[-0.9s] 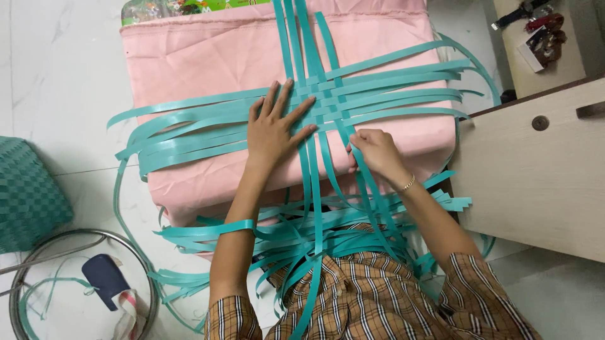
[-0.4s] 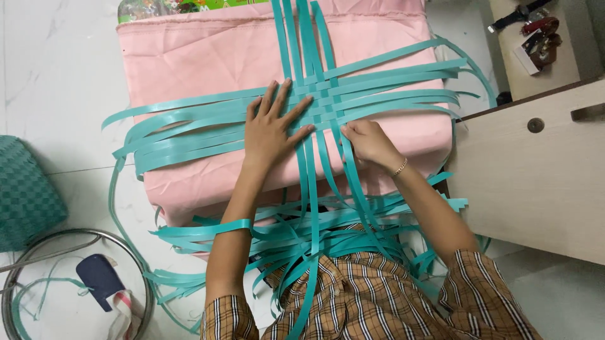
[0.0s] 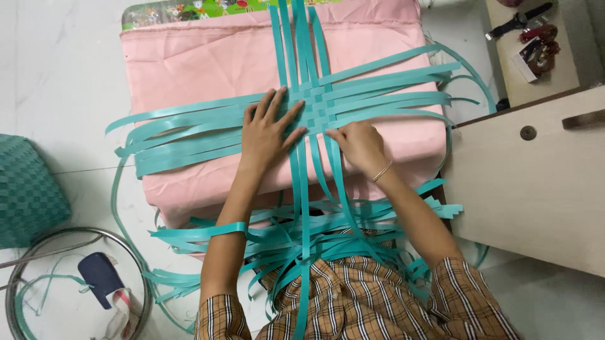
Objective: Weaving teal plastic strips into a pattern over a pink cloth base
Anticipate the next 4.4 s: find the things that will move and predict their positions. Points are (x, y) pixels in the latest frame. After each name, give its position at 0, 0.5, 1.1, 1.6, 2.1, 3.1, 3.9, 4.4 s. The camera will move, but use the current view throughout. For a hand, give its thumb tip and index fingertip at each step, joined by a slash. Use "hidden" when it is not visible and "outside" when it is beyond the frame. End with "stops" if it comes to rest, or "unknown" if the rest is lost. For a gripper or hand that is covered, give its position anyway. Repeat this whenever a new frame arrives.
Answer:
woven teal strip lattice: (307, 109) (316, 112) (317, 112) (310, 107) (312, 118) stops
single teal plastic strip: (332, 140) (353, 146) (353, 146) (353, 146) (353, 146) (335, 150) (339, 151) (334, 156)
left hand: (307, 128)/(305, 102) (312, 148)/(310, 103) (314, 140)/(319, 104) (315, 130)/(320, 107) (318, 136)/(321, 113) (320, 142)/(318, 111) (320, 137)/(318, 104) (317, 133)/(314, 99)
right hand: (328, 133)/(345, 150) (341, 110)/(341, 87) (329, 142)/(319, 99) (328, 128)/(327, 89) (364, 165)/(369, 169) (333, 161)/(321, 170) (319, 176)/(316, 182) (318, 167)/(330, 178)

